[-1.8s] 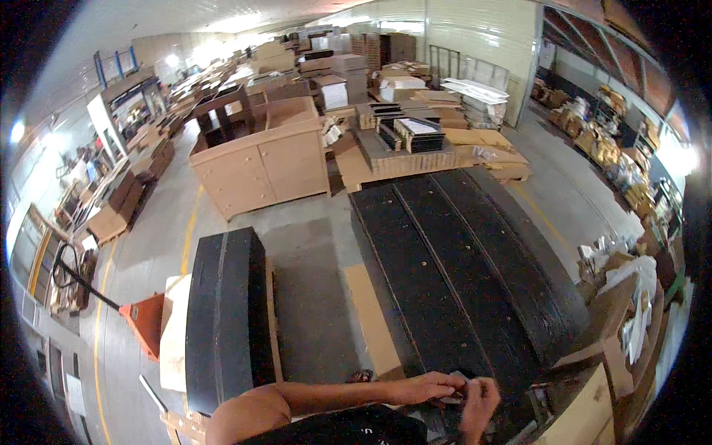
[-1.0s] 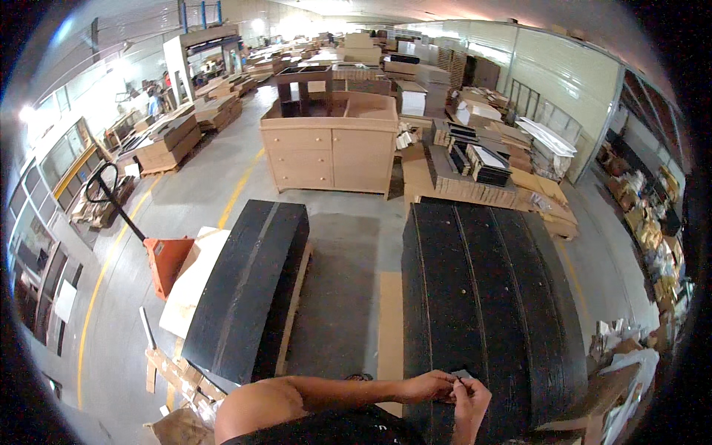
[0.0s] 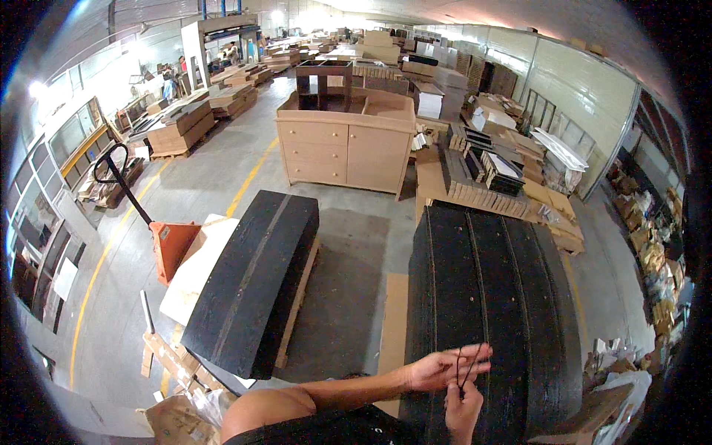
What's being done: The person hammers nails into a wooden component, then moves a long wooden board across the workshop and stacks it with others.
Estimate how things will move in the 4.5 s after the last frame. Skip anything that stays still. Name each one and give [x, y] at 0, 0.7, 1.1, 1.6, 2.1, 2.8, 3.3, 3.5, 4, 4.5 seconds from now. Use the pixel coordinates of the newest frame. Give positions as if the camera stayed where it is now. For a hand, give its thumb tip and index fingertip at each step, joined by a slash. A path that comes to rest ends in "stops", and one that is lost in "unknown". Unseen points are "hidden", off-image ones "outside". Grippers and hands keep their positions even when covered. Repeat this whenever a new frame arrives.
left hand: [465, 356]/[488, 350] [497, 309]/[490, 298] [475, 375]/[478, 361] [496, 327]/[499, 322] [452, 304]/[444, 301] [402, 401]/[408, 397] [398, 405]/[405, 401] [395, 402]/[402, 397] [393, 383]/[401, 377] [420, 360]/[417, 356]
right hand: [454, 384]/[450, 388] [440, 365]/[438, 369] [402, 358]/[406, 354] [419, 346]/[418, 346] [389, 371]/[391, 370] [412, 379]/[412, 376] [368, 350]/[369, 357] [398, 350]/[398, 354] [380, 390]/[385, 387] [398, 420]/[397, 425]

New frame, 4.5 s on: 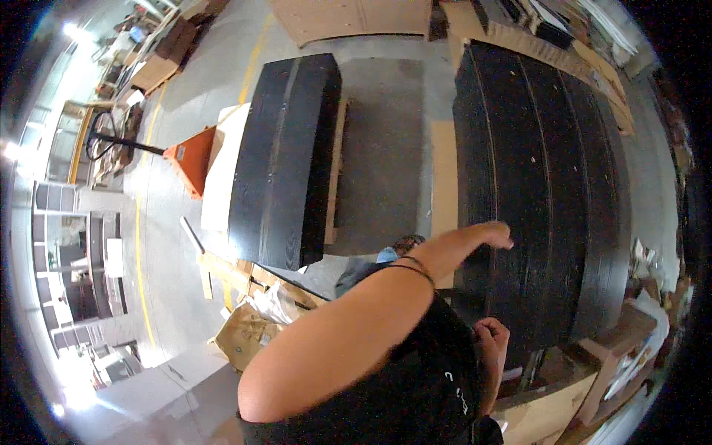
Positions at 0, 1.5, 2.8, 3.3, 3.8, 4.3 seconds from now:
handful of small white fasteners: hidden hidden outside [497, 428] [489, 374] [479, 323]
left hand: [505, 248]/[501, 242] [463, 429]/[465, 427] [496, 404]/[481, 413] [505, 419]/[499, 432] [499, 376]/[496, 382] [491, 321]/[488, 326]
right hand: [479, 326]/[477, 330] [458, 431]/[464, 439] [483, 442]/[471, 438] [502, 423]/[503, 420] outside [428, 439]/[420, 435]

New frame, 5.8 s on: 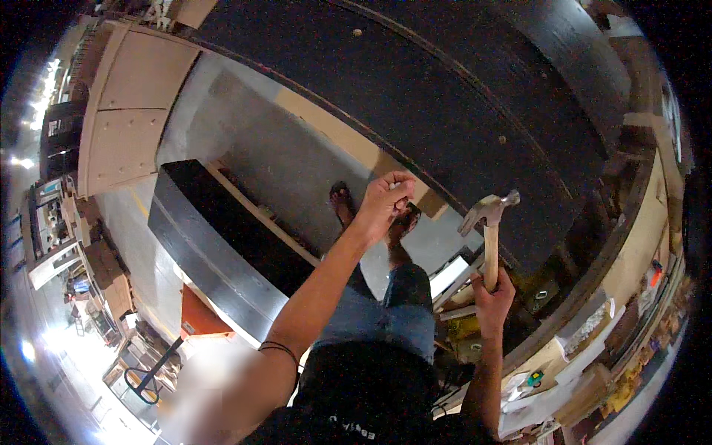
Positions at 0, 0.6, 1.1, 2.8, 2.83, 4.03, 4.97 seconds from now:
claw hammer with wooden handle: [491, 245] [465, 209] [469, 211] [456, 215] [457, 215] [453, 212] [332, 125]
handful of small white fasteners: [398, 198] [417, 175] [420, 176] [415, 167] [416, 168] [363, 192] [290, 76]
left hand: [411, 187]/[410, 183] [427, 172]/[424, 169] [431, 174]/[428, 172] [420, 164]/[423, 160] [420, 164]/[423, 161] [368, 176]/[373, 181] [292, 74]/[296, 75]
right hand: [473, 276]/[482, 279] [450, 247]/[457, 248] [464, 256]/[467, 251] [454, 251]/[461, 257] [455, 251]/[461, 257] [449, 241]/[454, 247] [365, 169]/[372, 175]

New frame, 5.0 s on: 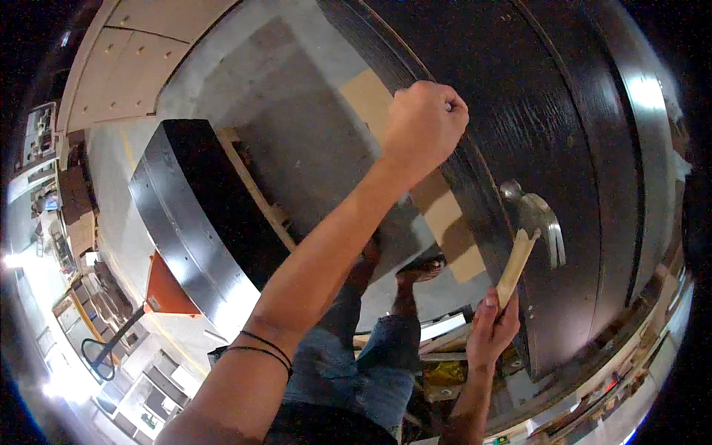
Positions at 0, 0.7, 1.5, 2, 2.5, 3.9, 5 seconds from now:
claw hammer with wooden handle: [516, 261] [519, 201] [538, 199] [503, 194] [507, 190] [491, 221] [625, 263]
long black wooden board: [523, 139] [523, 139] [523, 139] [523, 139] [523, 139] [523, 139] [513, 205]
handful of small white fasteners: [448, 107] [446, 109] [370, 149] [398, 131] [443, 100] [364, 181] hidden
left hand: [458, 108]/[456, 108] [451, 109]/[454, 110] [371, 115]/[389, 115] [412, 104]/[424, 103] [449, 102]/[451, 103] [370, 169]/[375, 182] [464, 159]/[432, 184]
right hand: [495, 296]/[490, 295] [505, 243]/[505, 246] [498, 238]/[510, 241] [494, 240]/[500, 242] [494, 236]/[494, 248] [462, 258]/[472, 265] [550, 365]/[542, 366]

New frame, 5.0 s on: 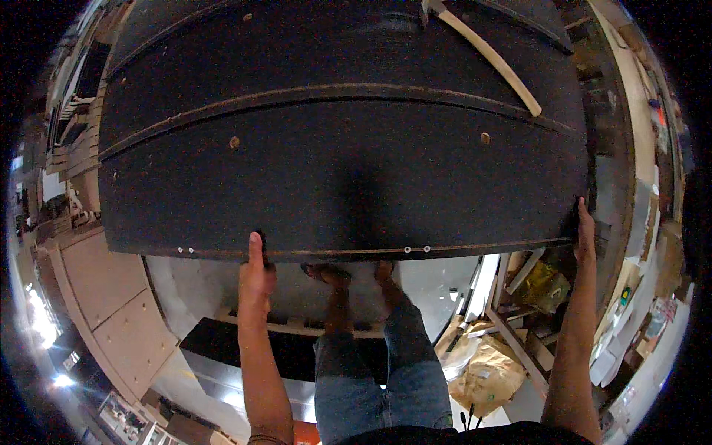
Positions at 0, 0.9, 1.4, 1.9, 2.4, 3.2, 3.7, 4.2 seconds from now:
long black wooden board: [350, 176] [339, 189] [294, 189] [306, 180] stops
left hand: [255, 233]/[264, 265] [243, 250]/[265, 250] [215, 242]/[188, 265] [189, 253]/[208, 236] [208, 271]/[237, 267] [232, 256]/[246, 264] [215, 254]/[205, 263] [206, 272]/[211, 270]
right hand: [582, 197]/[581, 201] [574, 232]/[572, 231] [583, 228]/[587, 215] [578, 235]/[585, 228] [581, 235]/[588, 220] [585, 230]/[597, 219] [583, 221]/[583, 225] [591, 230]/[598, 224]

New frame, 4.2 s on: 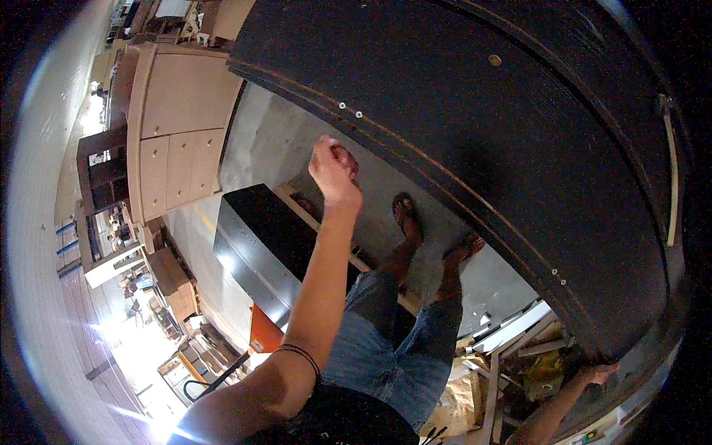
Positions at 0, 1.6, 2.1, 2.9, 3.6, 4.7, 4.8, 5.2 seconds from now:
long black wooden board: [510, 139] [510, 139] [517, 137] [521, 146] [530, 136] [534, 130] [535, 123] [534, 129]
left hand: [325, 142]/[332, 143] [306, 122]/[332, 134] [306, 132]/[330, 123] [312, 127]/[331, 117] [425, 103]/[414, 122] [458, 103]/[438, 119] [465, 101]/[443, 116] [466, 128]/[449, 140]
right hand: [610, 359]/[616, 360] [612, 354]/[613, 353] [604, 367]/[602, 357] [612, 361]/[610, 362] [603, 287]/[624, 287] [611, 276]/[628, 279] [617, 276]/[632, 275] [610, 289]/[626, 290]

